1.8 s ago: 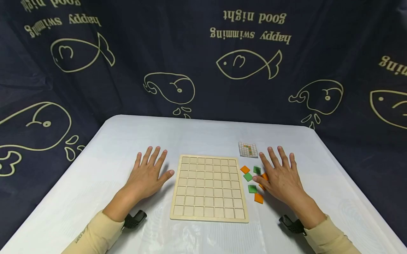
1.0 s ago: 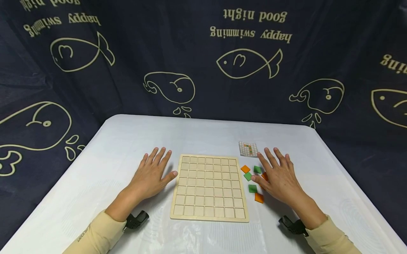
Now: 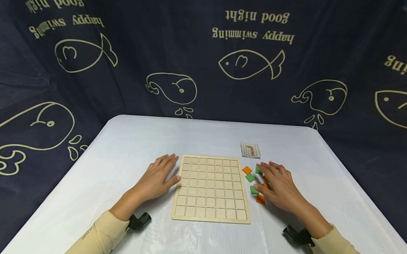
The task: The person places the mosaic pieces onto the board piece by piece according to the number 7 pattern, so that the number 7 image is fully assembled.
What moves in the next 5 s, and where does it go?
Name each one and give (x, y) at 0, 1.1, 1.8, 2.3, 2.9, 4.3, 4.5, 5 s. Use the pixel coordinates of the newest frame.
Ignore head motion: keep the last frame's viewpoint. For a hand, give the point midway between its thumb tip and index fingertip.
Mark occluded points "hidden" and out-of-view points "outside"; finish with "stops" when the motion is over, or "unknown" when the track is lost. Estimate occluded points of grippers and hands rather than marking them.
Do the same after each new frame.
left hand: (179, 168) (180, 176) (181, 178) (181, 179) (181, 180) stops
right hand: (257, 177) (257, 188) (257, 194) (258, 196) (260, 198) (263, 202) (263, 202) (260, 198)

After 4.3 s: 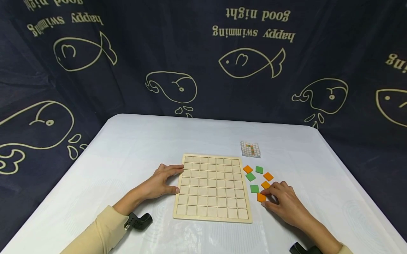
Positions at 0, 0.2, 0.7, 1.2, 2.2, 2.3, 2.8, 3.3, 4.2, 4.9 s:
orange square mosaic tile: (261, 198) (262, 198) (259, 194) (251, 187) (235, 179) (233, 179) (225, 175) (217, 172) (207, 166) (205, 165)
right hand: (263, 201) (263, 201) (261, 197) (253, 190) (237, 180) (235, 180) (227, 177) (219, 173) (209, 168) (205, 167)

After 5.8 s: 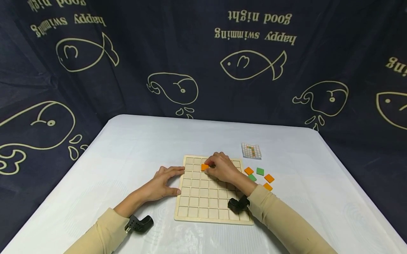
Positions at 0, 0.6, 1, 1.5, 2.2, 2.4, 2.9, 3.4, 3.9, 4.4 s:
right hand: (205, 169) (205, 169) (205, 169) (205, 170) (205, 169) (205, 168) (210, 167) (218, 169) (227, 171) (237, 176)

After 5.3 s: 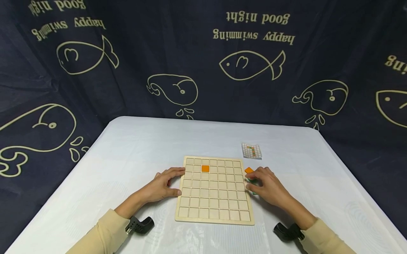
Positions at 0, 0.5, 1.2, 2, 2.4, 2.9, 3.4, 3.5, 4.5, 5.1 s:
green square mosaic tile: (256, 191) (256, 191) (256, 191) (256, 191) (257, 191) (257, 191) (255, 189) (253, 188) (238, 179) (229, 174)
right hand: (248, 183) (252, 187) (257, 191) (260, 193) (261, 193) (261, 193) (259, 190) (257, 189) (240, 181) (232, 176)

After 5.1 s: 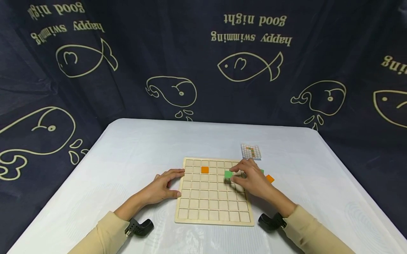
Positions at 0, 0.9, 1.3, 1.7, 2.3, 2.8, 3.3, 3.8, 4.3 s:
green square mosaic tile: (228, 175) (220, 170) (217, 169) (215, 168) stops
right hand: (231, 177) (222, 172) (219, 171) (217, 169) stops

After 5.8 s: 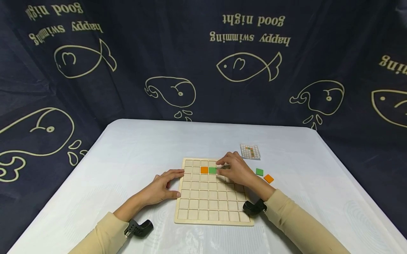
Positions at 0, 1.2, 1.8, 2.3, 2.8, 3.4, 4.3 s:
right hand: (217, 169) (238, 170) (248, 175) (255, 180) (261, 182) (268, 187) (272, 193)

